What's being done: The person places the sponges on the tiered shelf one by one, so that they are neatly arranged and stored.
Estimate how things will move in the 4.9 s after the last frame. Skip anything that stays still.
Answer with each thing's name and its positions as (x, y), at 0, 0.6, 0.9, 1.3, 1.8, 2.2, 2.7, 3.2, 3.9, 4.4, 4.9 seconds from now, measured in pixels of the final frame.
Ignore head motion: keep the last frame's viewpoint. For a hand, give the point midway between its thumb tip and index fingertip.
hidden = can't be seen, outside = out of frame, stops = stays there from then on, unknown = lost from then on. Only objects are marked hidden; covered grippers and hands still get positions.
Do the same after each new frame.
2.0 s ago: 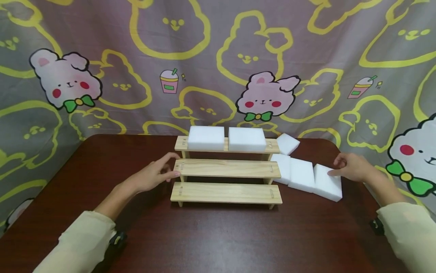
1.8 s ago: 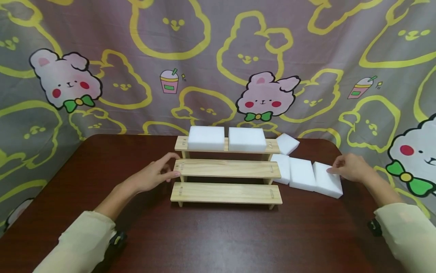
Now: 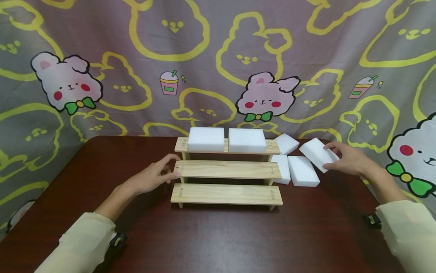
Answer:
white rectangular sponge: (319, 155) (304, 156) (302, 159) (304, 164) (305, 171) (303, 174) (289, 174) (275, 174) (257, 173) (247, 170) (242, 170)
right hand: (325, 158) (310, 160) (308, 162) (310, 166) (311, 173) (310, 176) (296, 177) (283, 177) (265, 177) (256, 174) (250, 174)

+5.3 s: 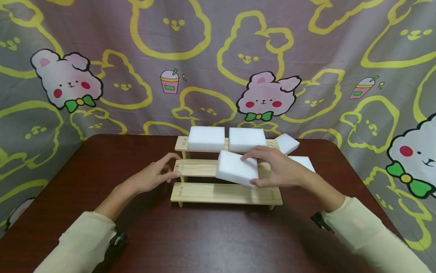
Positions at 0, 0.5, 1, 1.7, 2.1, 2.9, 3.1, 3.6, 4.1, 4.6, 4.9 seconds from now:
white rectangular sponge: (237, 168) (228, 169) (221, 169) (208, 169) (207, 168) (206, 168) (207, 167) (205, 165) stops
right hand: (246, 172) (237, 172) (232, 175) (219, 174) (218, 174) (218, 174) (218, 174) (217, 170) stops

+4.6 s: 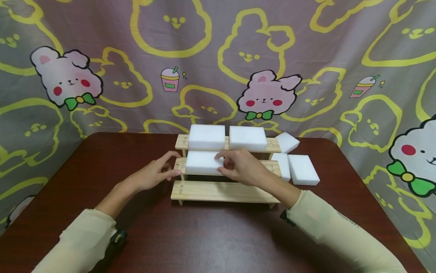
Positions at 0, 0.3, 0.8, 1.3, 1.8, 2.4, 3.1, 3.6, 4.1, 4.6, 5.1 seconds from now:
white rectangular sponge: (303, 170) (303, 170) (303, 170) (303, 170) (303, 170) (303, 170) (303, 167) (303, 166) (304, 166) (311, 158) (310, 156)
right hand: (217, 166) (217, 166) (237, 165) (277, 161) (305, 163) (311, 171) (307, 172) (308, 171) (310, 169) (319, 162) (319, 161)

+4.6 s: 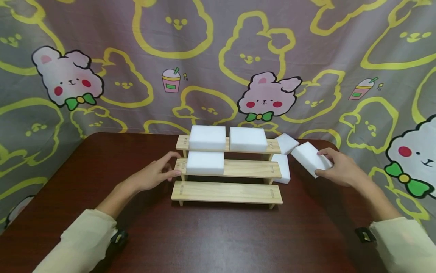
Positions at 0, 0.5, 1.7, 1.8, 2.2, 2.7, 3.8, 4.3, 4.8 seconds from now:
white rectangular sponge: (311, 159) (311, 158) (296, 163) (293, 164) (281, 167) (267, 171) (249, 168) stops
right hand: (318, 163) (318, 162) (305, 168) (302, 168) (291, 171) (276, 174) (260, 171) (258, 174) (259, 175)

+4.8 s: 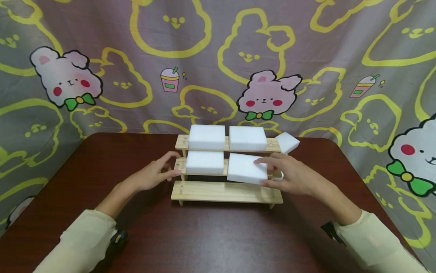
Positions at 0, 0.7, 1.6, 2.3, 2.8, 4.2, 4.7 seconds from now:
white rectangular sponge: (283, 172) (283, 172) (283, 172) (283, 172) (283, 172) (293, 169) (294, 168)
right hand: (259, 174) (259, 172) (258, 167) (272, 163) (290, 162) (291, 172) (295, 172)

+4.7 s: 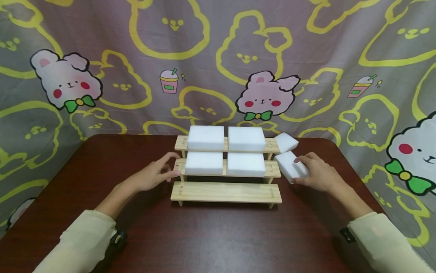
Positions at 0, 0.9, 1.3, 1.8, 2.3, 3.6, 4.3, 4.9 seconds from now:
white rectangular sponge: (292, 167) (295, 161) (298, 156) (300, 153) (302, 150) (293, 150) (281, 158) (276, 162)
right hand: (294, 172) (303, 166) (308, 163) (311, 160) (314, 157) (309, 157) (296, 163) (292, 168)

